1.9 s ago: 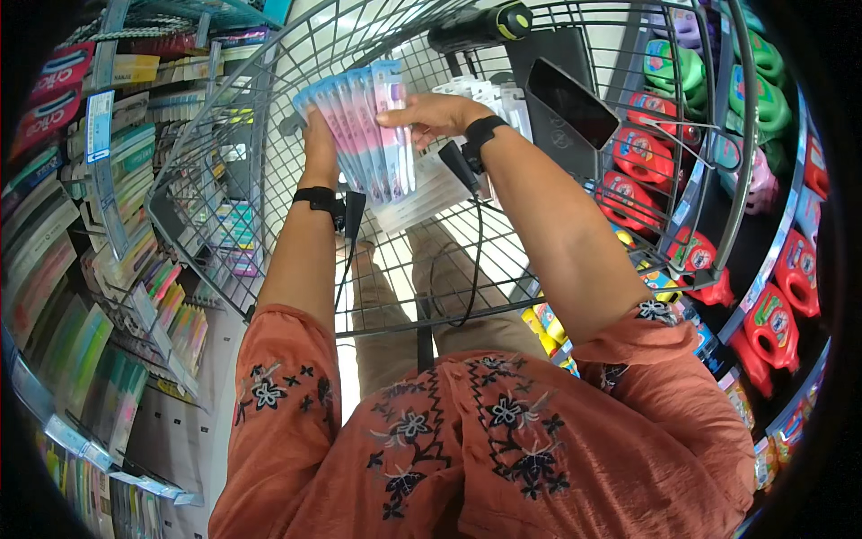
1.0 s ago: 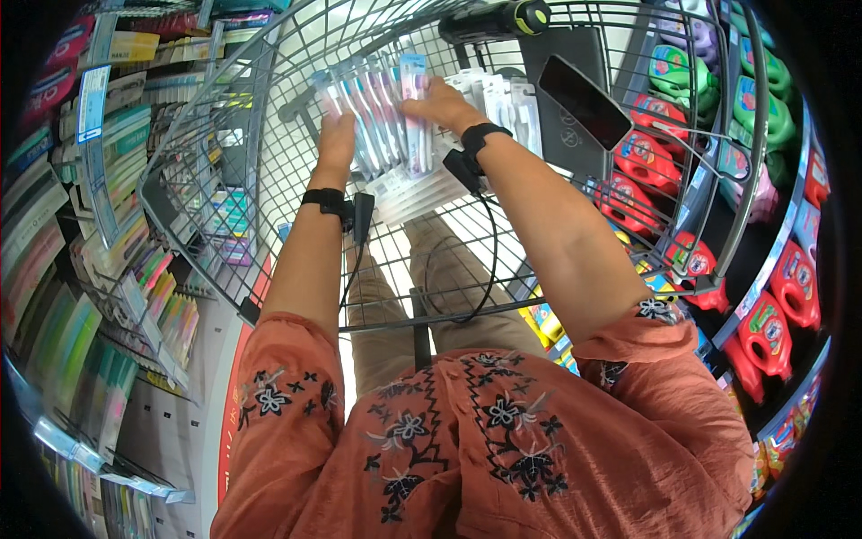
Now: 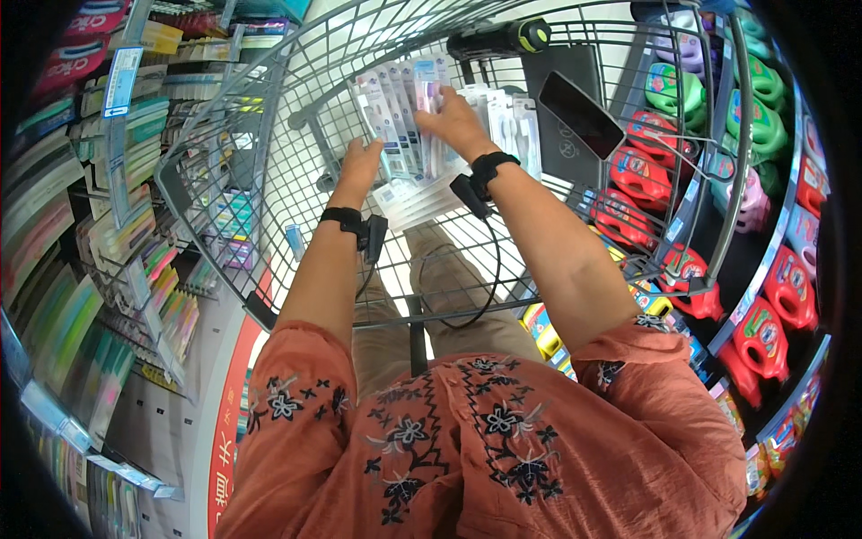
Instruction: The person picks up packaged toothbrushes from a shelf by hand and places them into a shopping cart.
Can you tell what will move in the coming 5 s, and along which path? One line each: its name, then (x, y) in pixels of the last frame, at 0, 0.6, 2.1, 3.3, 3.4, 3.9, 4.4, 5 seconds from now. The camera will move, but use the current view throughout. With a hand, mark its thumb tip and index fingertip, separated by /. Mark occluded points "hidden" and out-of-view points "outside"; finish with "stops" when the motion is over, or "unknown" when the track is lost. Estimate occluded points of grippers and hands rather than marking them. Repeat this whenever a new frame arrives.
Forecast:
bunch of blue and pink toothbrush packs: hidden hidden hidden hidden hidden (99, 375) (116, 385) (152, 424)
left hand: (378, 135)/(363, 140) (391, 140)/(397, 153) (181, 467)/(182, 448) (81, 364)/(75, 363) (80, 360)/(73, 358) (94, 371)/(85, 370) (116, 385)/(104, 372) (142, 447)/(130, 414)
right hand: (416, 116)/(438, 93) (400, 123)/(437, 100) (178, 446)/(173, 422) (161, 407)/(154, 390) (158, 401)/(151, 385) (129, 407)/(101, 381) (139, 403)/(122, 377) (181, 436)/(147, 408)

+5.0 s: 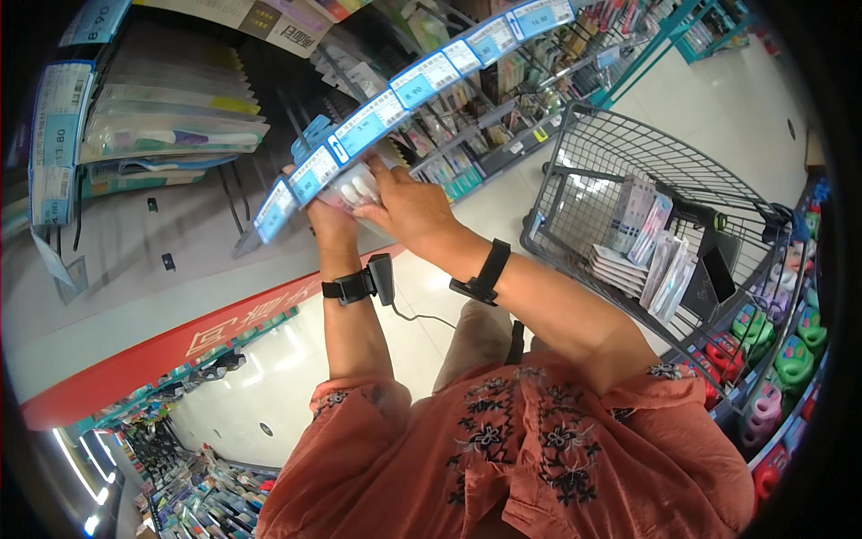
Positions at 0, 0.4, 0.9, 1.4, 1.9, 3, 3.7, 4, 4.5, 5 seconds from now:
bunch of blue and pink toothbrush packs: (343, 172) (380, 211) (458, 231) (540, 202) (643, 216) (630, 212) stops
left hand: (289, 171)/(320, 145) (327, 198)/(363, 175) (397, 193)/(450, 184) (551, 236)/(527, 205) (646, 242)/(634, 228) (636, 251)/(611, 221) (617, 233)/(592, 214) (629, 221)/(601, 205) (650, 185)/(635, 174) (365, 153)/(368, 146)
right hand: (360, 213)/(376, 159) (396, 247)/(411, 191) (456, 250)/(472, 212) (553, 197)/(530, 188) (662, 207)/(637, 202) (639, 232)/(639, 237) (638, 243)/(643, 243) (645, 245)/(647, 247) (674, 215)/(662, 214) (563, 177)/(557, 169)

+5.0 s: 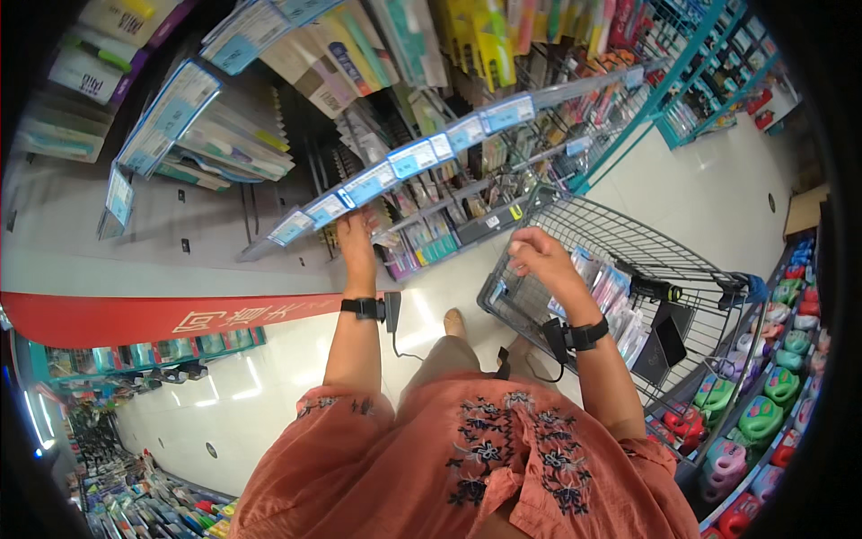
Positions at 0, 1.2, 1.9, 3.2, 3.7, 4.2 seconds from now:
left hand: (359, 205)/(363, 200) (342, 116)/(342, 110) (335, 183)/(336, 175) (344, 137)/(343, 127) (341, 187)/(337, 182) (336, 142)/(355, 137)
right hand: (514, 246)/(512, 240) (380, 202)/(397, 170) (364, 185)/(399, 142) (369, 183)/(381, 166) stops

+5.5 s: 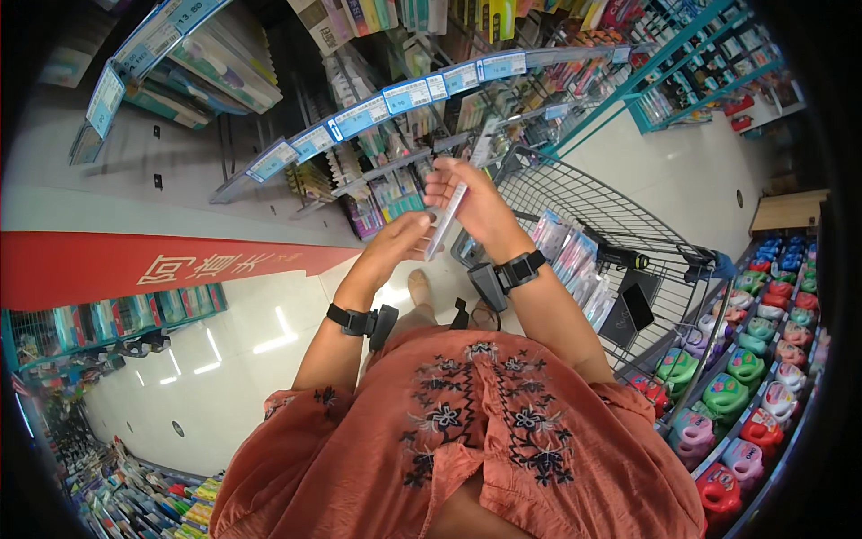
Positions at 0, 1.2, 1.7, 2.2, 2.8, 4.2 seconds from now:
single pink toothbrush in a white pack: (458, 193) (480, 160) (470, 165) (468, 161) (471, 162) (474, 168)
left hand: (425, 217)/(434, 221) (432, 216)/(443, 204) (431, 224)/(441, 202) (429, 221)/(438, 199) (377, 145)/(386, 137) (392, 111)/(402, 116)
right hand: (455, 161)/(438, 164) (489, 144)/(455, 138) (486, 142)/(452, 138) (482, 143)/(450, 138) (477, 155)/(450, 150) (477, 162)/(451, 160)

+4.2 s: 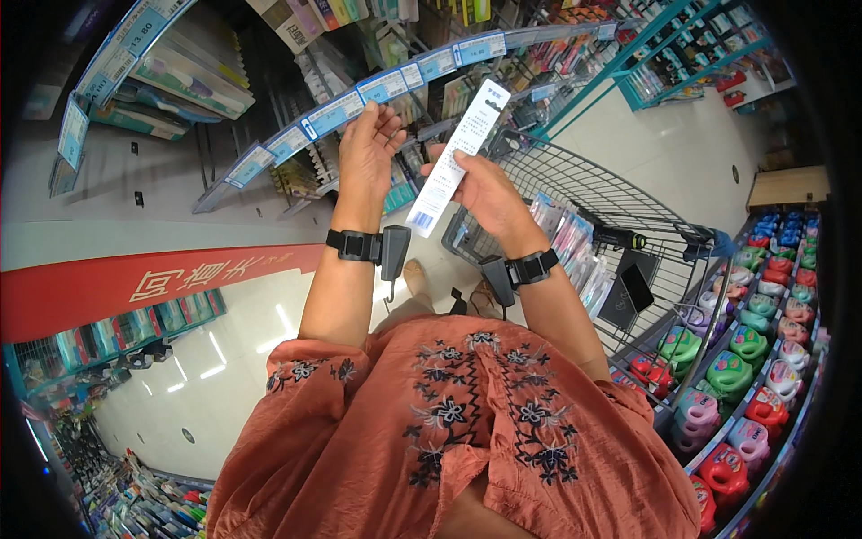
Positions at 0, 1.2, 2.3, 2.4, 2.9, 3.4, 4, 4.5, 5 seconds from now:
single pink toothbrush in a white pack: (458, 158) (461, 163) (447, 163) (449, 162) (452, 166) (441, 168) (471, 180) (511, 202) (525, 208)
left hand: (369, 105)/(380, 109) (365, 108)/(381, 108) (306, 152)/(313, 147) (305, 151)/(313, 145) (313, 155)/(324, 148) (343, 165)/(360, 165) (436, 202)/(436, 196) (467, 205)/(464, 204) (461, 212)/(456, 213)
right hand: (460, 151)/(434, 150) (462, 157)/(436, 156) (452, 154)/(427, 154) (453, 154)/(428, 154) (456, 159)/(433, 158) (442, 168)/(426, 163) (473, 181)/(458, 177) (505, 197)/(489, 194) (515, 203)/(505, 202)

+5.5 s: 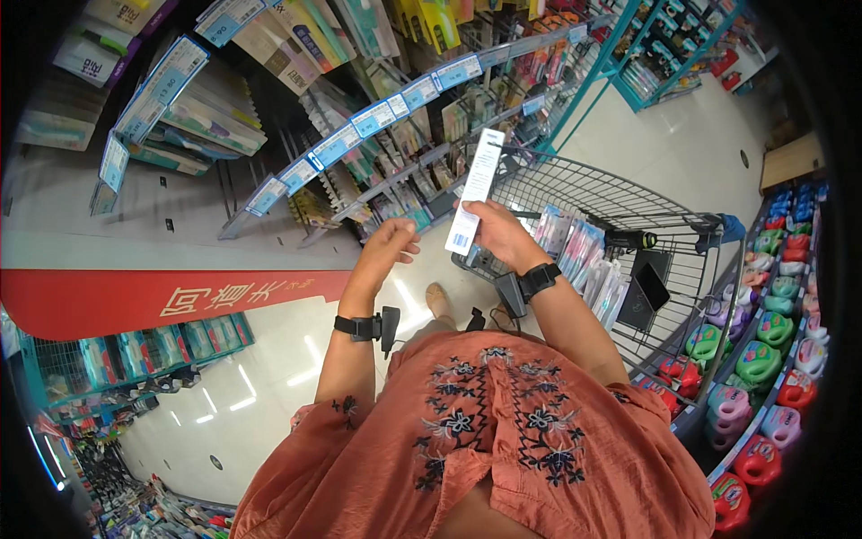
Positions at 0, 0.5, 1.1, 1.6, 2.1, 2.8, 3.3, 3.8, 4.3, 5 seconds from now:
single pink toothbrush in a white pack: (475, 191) (469, 186) (459, 194) (428, 199) (451, 192) (491, 131) (493, 119) (472, 181) (465, 203) (433, 201)
left hand: (410, 226)/(414, 228) (408, 207)/(416, 204) (422, 188)/(429, 178) (437, 203)/(439, 197) (439, 182)/(446, 174) (442, 191)/(447, 190) (443, 200)/(446, 196) (413, 202)/(418, 202) (368, 183)/(373, 182) (321, 140)/(325, 137)
right hand: (467, 204)/(458, 205) (469, 208)/(460, 208) (466, 223)/(456, 225) (443, 237)/(448, 229) (456, 221)/(454, 214) (488, 169)/(499, 162) (492, 155)/(498, 152) (485, 197)/(481, 206) (476, 213)/(467, 218) (444, 226)/(448, 219)

